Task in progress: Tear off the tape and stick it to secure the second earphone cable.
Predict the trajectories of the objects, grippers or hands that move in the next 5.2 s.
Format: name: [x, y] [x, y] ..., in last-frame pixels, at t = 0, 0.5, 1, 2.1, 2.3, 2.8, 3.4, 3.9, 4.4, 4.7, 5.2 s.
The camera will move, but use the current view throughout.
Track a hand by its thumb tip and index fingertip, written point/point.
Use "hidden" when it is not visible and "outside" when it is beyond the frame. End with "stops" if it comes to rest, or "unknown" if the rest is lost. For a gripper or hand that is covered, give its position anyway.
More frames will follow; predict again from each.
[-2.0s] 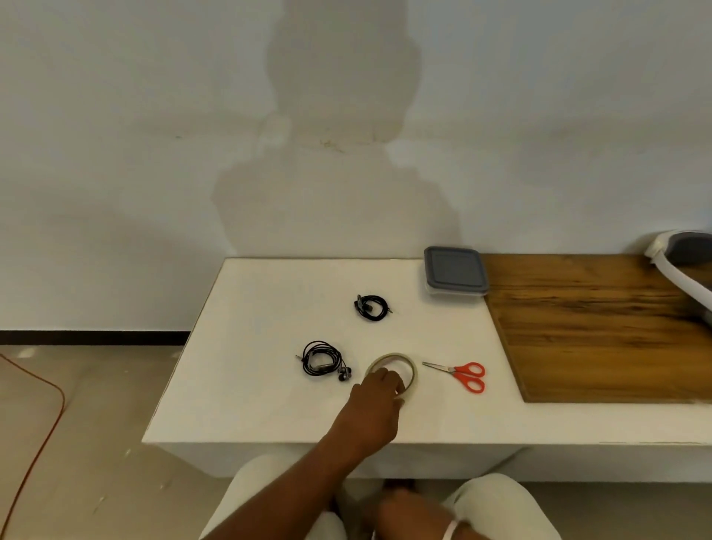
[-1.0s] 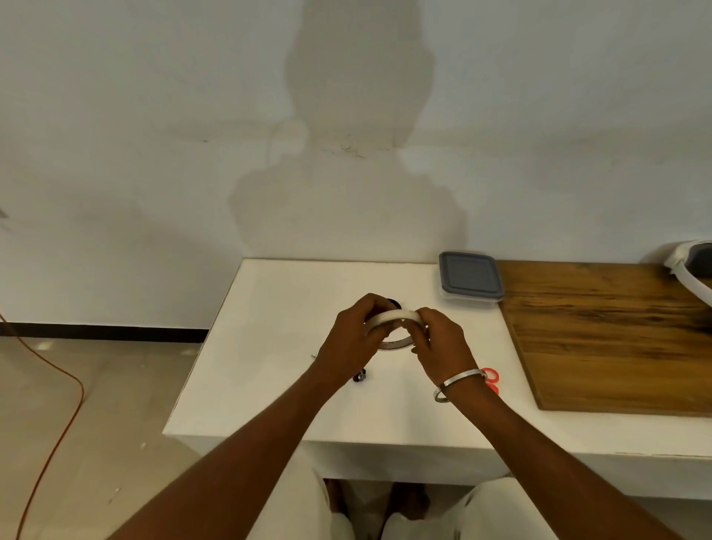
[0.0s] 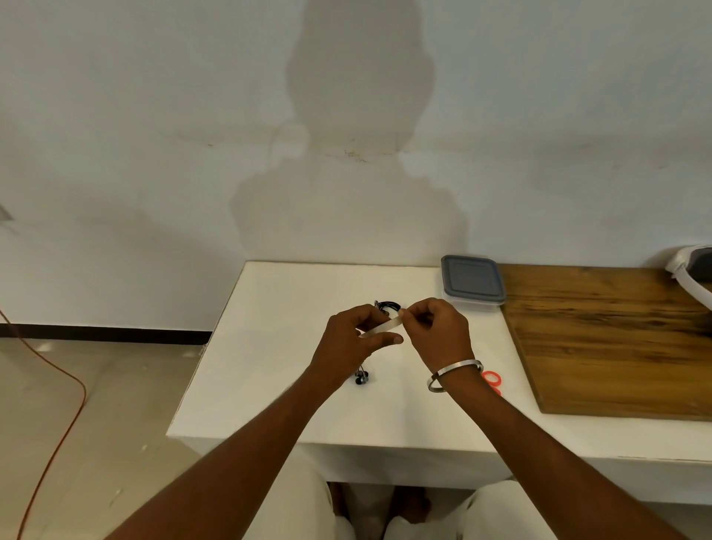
roll of clear tape: [382, 327] [386, 339] [384, 359] [385, 373] [385, 382] [380, 390] [382, 377] [388, 380] [383, 396] stops
red-handled scissors: [489, 382] [489, 382] [489, 382] [489, 382] [489, 382] [489, 382] [464, 380] [429, 371] [431, 379] [432, 378] [438, 382]
left hand: [402, 337]/[389, 329] [402, 330]/[398, 313] [408, 342]/[393, 315] [409, 389]/[412, 335] [407, 404]/[413, 339] [400, 413]/[407, 343] [400, 408]/[396, 325] [404, 413]/[409, 325] [394, 423]/[415, 339] [392, 424]/[418, 340] [393, 426]/[420, 340]
right hand: [405, 310]/[409, 310] [404, 310]/[403, 312] [394, 315]/[394, 317] [408, 322]/[406, 322] [408, 327]/[407, 326] [462, 350]/[462, 347] [470, 387]/[493, 396] [439, 393]/[443, 392] [449, 402]/[450, 399] [451, 399]/[451, 394] [458, 409]/[454, 402]

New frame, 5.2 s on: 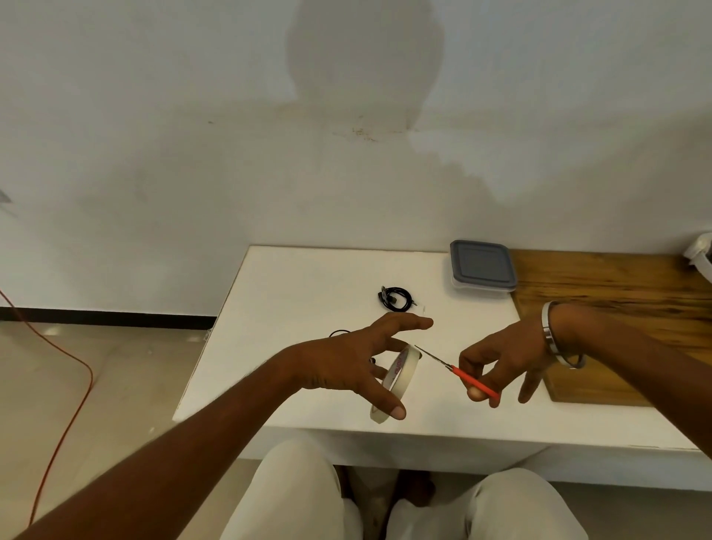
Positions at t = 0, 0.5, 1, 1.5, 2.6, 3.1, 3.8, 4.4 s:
roll of clear tape: [395, 383] [398, 387] [393, 385] [385, 370] [384, 380] [423, 383] [415, 385] [415, 385]
red-handled scissors: [459, 373] [454, 368] [457, 362] [489, 375] stops
strip of clear tape: [424, 313] [429, 317] [419, 310] [399, 298] [398, 310] [371, 312] [370, 335] [383, 337]
left hand: [404, 414]/[432, 327] [408, 414]/[436, 329] [403, 414]/[428, 321] [397, 397]/[408, 304] [406, 414]/[406, 319] [365, 321]/[370, 311] [363, 346]/[372, 341] [336, 355]/[335, 344]
right hand: [471, 398]/[466, 390] [461, 389]/[463, 387] [468, 379]/[483, 381] [496, 383]/[510, 380] [401, 362]/[395, 350] [441, 367]/[437, 358] [374, 329]/[367, 332] [395, 330]/[388, 333]

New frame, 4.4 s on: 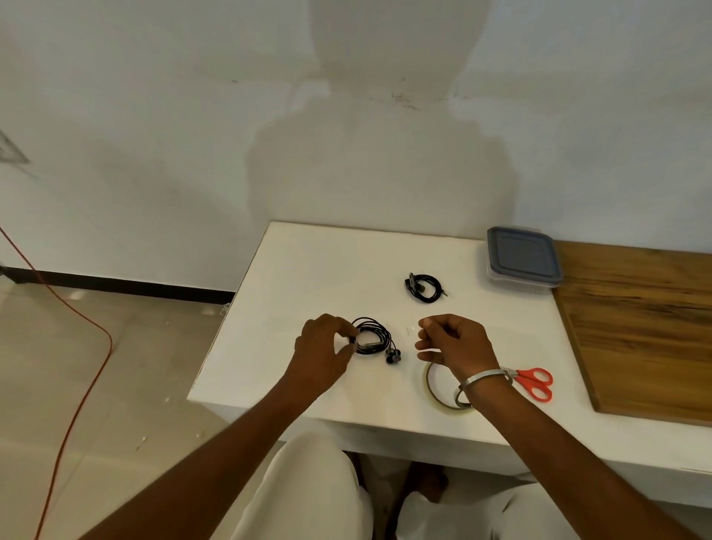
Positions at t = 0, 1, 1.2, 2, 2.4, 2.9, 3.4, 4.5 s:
coiled black earphones: [370, 337] [371, 321] [362, 320] [392, 333] stops
strip of clear tape: [413, 330] [414, 324] [408, 325] [392, 325] [403, 323] [395, 328] [389, 333] [389, 331]
left hand: [359, 344]/[359, 332] [350, 320]/[355, 320] [348, 310]/[360, 318] [376, 340]/[392, 323] [370, 344]/[390, 321] [380, 332]/[387, 324] [381, 332]/[393, 323] [386, 333]/[393, 317]
right hand: [426, 323]/[419, 325] [423, 321]/[416, 324] [414, 327]/[410, 324] [395, 323]/[400, 321] [407, 322]/[410, 315] [399, 331]/[396, 321] [396, 330]/[398, 332] [390, 343]/[392, 342]

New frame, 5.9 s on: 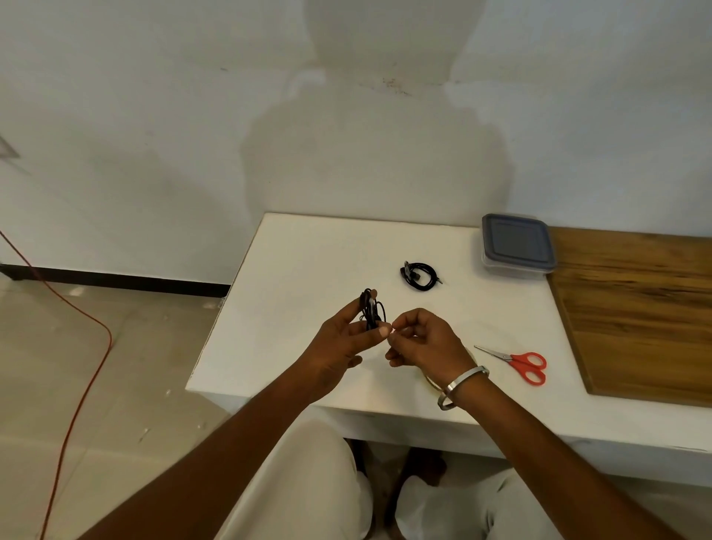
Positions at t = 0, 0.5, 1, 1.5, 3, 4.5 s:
coiled black earphones: [370, 311] [372, 314] [359, 308] [365, 315] [381, 323] [384, 333]
left hand: [390, 330]/[378, 292] [388, 339]/[379, 294] [383, 324]/[366, 291] [389, 327]/[371, 295] [386, 335]/[390, 305] [398, 354]/[388, 341]
right hand: [389, 333]/[392, 327] [383, 353]/[384, 322] [389, 339]/[382, 335] [402, 369]/[379, 350] [398, 324]/[397, 326] [399, 347]/[387, 342]

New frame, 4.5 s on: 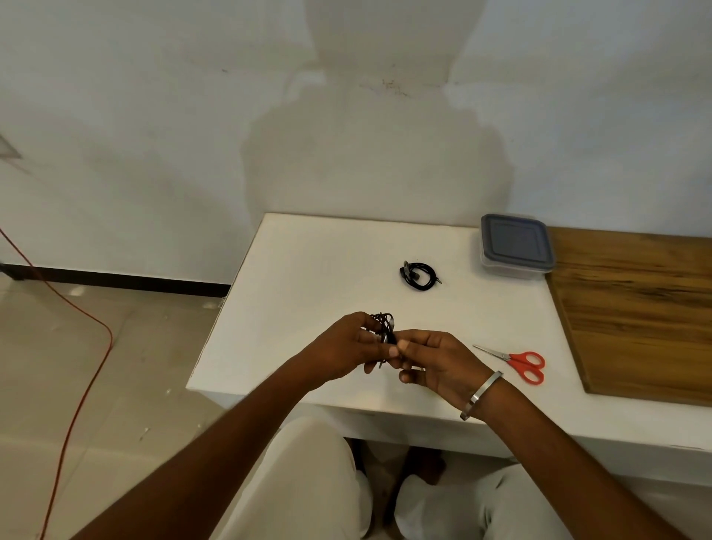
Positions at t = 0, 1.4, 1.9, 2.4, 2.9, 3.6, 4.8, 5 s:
coiled black earphones: [384, 332] [398, 322] [387, 321] [386, 336] [393, 340] [386, 342] stops
left hand: [398, 353]/[388, 340] [393, 330]/[398, 327] [383, 321]/[387, 326] [387, 337]/[389, 341] [390, 342]/[388, 346] [386, 345]/[385, 350] stops
right hand: [399, 346]/[386, 341] [399, 331]/[391, 334] [403, 343]/[401, 320] [392, 343]/[392, 342] [396, 335]/[394, 332] [388, 358]/[389, 348] [394, 351]/[390, 340] [395, 346]/[391, 340]

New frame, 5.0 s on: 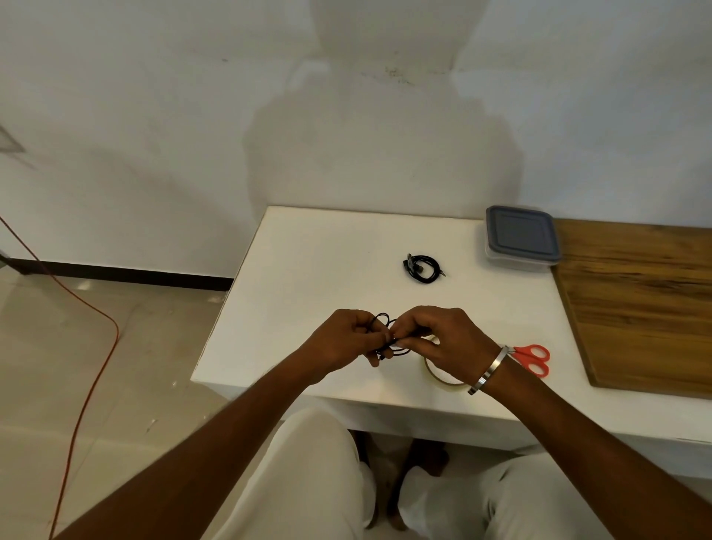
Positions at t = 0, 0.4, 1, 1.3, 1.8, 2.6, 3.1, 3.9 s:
coiled black earphones: [388, 336] [387, 345] [400, 355] [401, 357] [396, 349] [351, 295] [340, 285] [345, 288]
left hand: [386, 336]/[386, 342] [384, 338]/[388, 346] [387, 349]/[389, 351] [387, 351]/[386, 355] [386, 344]/[385, 346] [347, 274]/[340, 280] [330, 258]/[327, 260] [445, 342]/[435, 327]
right hand: [398, 339]/[394, 333] [400, 340]/[398, 343] [396, 347]/[397, 352] [392, 352]/[397, 352] [389, 333]/[389, 337] [353, 276]/[355, 285] [340, 271]/[349, 269] [459, 346]/[463, 335]

